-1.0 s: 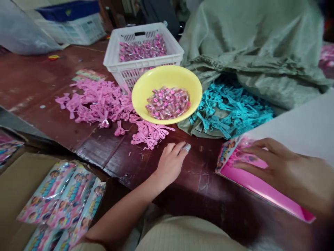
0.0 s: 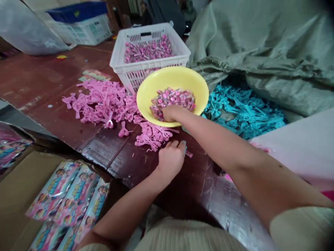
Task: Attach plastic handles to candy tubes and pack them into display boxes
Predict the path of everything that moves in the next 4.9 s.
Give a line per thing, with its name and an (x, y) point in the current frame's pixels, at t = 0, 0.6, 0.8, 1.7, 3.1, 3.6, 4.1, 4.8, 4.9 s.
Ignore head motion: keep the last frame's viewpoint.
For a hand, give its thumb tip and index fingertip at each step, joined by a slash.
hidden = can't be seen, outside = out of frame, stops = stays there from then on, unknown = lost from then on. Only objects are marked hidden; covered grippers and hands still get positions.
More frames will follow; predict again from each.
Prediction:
pink plastic handle: hidden hidden (157, 146) (195, 174) (204, 183) (202, 184) (202, 189) (217, 203) (222, 201)
clear candy tube with pink cap: hidden (187, 158) (189, 160) (203, 177) (201, 169) (204, 170) (212, 181) (230, 201) (237, 199)
clear candy tube with pink cap: hidden hidden hidden hidden (217, 183) (219, 187) (214, 193) (233, 214) (241, 212)
left hand: (180, 151)/(183, 146) (138, 154)/(146, 148) (149, 151)/(159, 145) (184, 179)/(193, 177) (209, 189)/(207, 183) (208, 190)/(205, 185) (208, 197)/(206, 191) (217, 210)/(217, 211) (226, 211)/(225, 207)
right hand: (167, 122)/(164, 118) (188, 157)/(189, 157) (187, 179)/(185, 177) (204, 182)/(197, 173) (223, 169)/(214, 175) (218, 195)/(213, 179) (217, 194)/(217, 201) (239, 209)/(235, 206) (254, 210)/(246, 199)

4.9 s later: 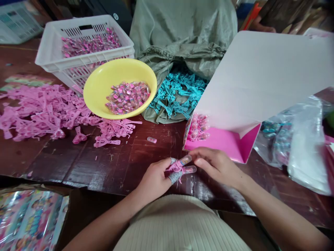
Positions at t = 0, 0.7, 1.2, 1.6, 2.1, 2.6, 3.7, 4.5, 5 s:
pink plastic handle: (176, 167) (209, 150) (193, 142) hidden hidden hidden hidden hidden hidden
clear candy tube with pink cap: (185, 161) (224, 147) (196, 139) hidden hidden hidden hidden hidden hidden
clear candy tube with pink cap: (189, 169) (230, 152) hidden hidden hidden hidden hidden hidden hidden
clear candy tube with pink cap: (152, 140) (152, 140) (152, 140) hidden hidden hidden (136, 150) (158, 145) (170, 140)
pink plastic handle: hidden hidden hidden hidden (106, 157) (86, 156) (133, 156) (153, 155) (166, 153)
clear candy tube with pink cap: hidden hidden hidden hidden hidden hidden hidden (165, 151) (181, 154)
left hand: (179, 173)/(179, 171) (197, 164)/(184, 134) (194, 153)/(186, 134) (151, 150)/(155, 134) (100, 166)/(112, 156) (90, 163)/(88, 155) (126, 163)/(135, 157) (157, 158)/(156, 158) (173, 160)/(172, 160)
right hand: (193, 163)/(191, 158) (211, 154)/(207, 147) (196, 146)/(198, 138) unknown

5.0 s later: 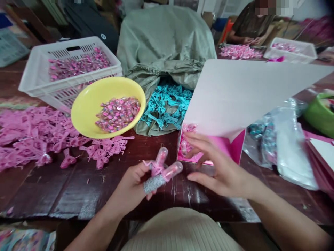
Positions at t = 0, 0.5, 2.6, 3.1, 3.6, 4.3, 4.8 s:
clear candy tube with pink cap: (161, 157) (230, 126) hidden hidden hidden hidden hidden
pink plastic handle: (158, 171) (211, 128) hidden hidden hidden hidden hidden
clear candy tube with pink cap: (173, 170) (230, 130) hidden hidden hidden hidden hidden
pink plastic handle: hidden hidden (88, 167) (92, 162) (71, 169) (115, 176) (137, 169)
clear candy tube with pink cap: hidden hidden hidden hidden hidden (126, 166) (143, 163)
left hand: (165, 178)/(165, 178) (177, 117)/(178, 114) (94, 180)/(94, 166) (91, 177)/(102, 159) (75, 179)/(79, 167) (117, 180)/(120, 187) (138, 173)/(143, 174)
right hand: (188, 178)/(181, 146) (223, 132)/(223, 128) (106, 129)/(105, 125) (110, 133)/(116, 128) (100, 126)/(104, 123) (129, 167)/(121, 167) (152, 164)/(141, 163)

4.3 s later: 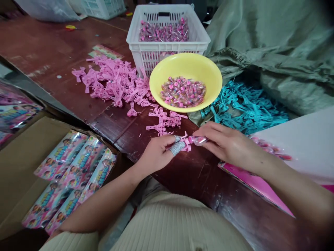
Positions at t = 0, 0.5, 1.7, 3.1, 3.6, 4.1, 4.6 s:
pink plastic handle: (186, 142) (208, 148) (226, 154) outside (291, 157) hidden hidden
clear candy tube with pink cap: (198, 140) (213, 147) (229, 145) outside (295, 158) hidden hidden
clear candy tube with pink cap: hidden (221, 152) (272, 169) outside (294, 165) hidden hidden
left hand: (184, 146)/(180, 153) (203, 151)/(204, 155) (232, 163)/(227, 156) (330, 171)/(328, 178) (265, 152)/(285, 155) (295, 159)/(300, 154) (155, 137)/(165, 124)
right hand: (201, 142)/(192, 138) (223, 152)/(211, 145) (261, 174)/(261, 160) outside (286, 164)/(282, 159) (286, 162)/(278, 159) (245, 135)/(242, 123)

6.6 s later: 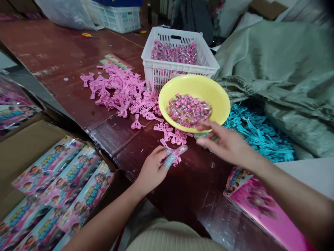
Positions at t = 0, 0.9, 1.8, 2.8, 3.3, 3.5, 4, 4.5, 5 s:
pink plastic handle: (173, 155) (203, 174) (264, 213) (289, 195) hidden hidden hidden hidden hidden
clear candy tube with pink cap: (181, 150) (204, 159) (291, 221) (304, 192) hidden hidden hidden hidden hidden
clear candy tube with pink cap: (201, 136) (225, 176) (296, 233) (296, 196) hidden hidden hidden hidden hidden
pink plastic handle: hidden (170, 147) (170, 147) (170, 147) (172, 149) (176, 153) (181, 161) (173, 155) (175, 155)
left hand: (170, 161)/(175, 163) (210, 180)/(206, 175) (263, 217)/(272, 217) (256, 174)/(252, 156) (166, 151)/(175, 145) (170, 156)/(180, 150) (177, 168)/(181, 159) (171, 159)/(173, 151) (175, 154)/(175, 151)
right hand: (198, 138)/(195, 123) (229, 187)/(222, 173) outside/(287, 224) (300, 207)/(298, 209) (295, 206)/(291, 200) unknown

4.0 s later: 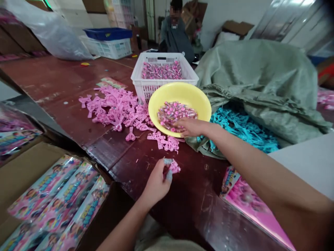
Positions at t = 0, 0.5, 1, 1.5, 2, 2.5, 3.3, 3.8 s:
pink plastic handle: (174, 167) (166, 162) (167, 161) (170, 167) (198, 185) (220, 188) (234, 206) (270, 248)
clear candy tube with pink cap: hidden hidden hidden hidden (209, 175) (235, 188) (255, 207) (290, 241)
clear candy tube with pink cap: hidden hidden hidden hidden hidden hidden (258, 221) outside
left hand: (170, 174)/(173, 165) (164, 165)/(166, 158) (166, 160)/(167, 158) (169, 166)/(171, 165) (198, 183)/(198, 191) (215, 192)/(225, 193) (243, 215)/(243, 211) outside
right hand: (180, 133)/(173, 127) (167, 128)/(164, 128) (163, 127)/(164, 125) (169, 134)/(168, 133) (212, 181)/(204, 170) (239, 192)/(238, 192) (267, 224)/(258, 228) outside/(321, 239)

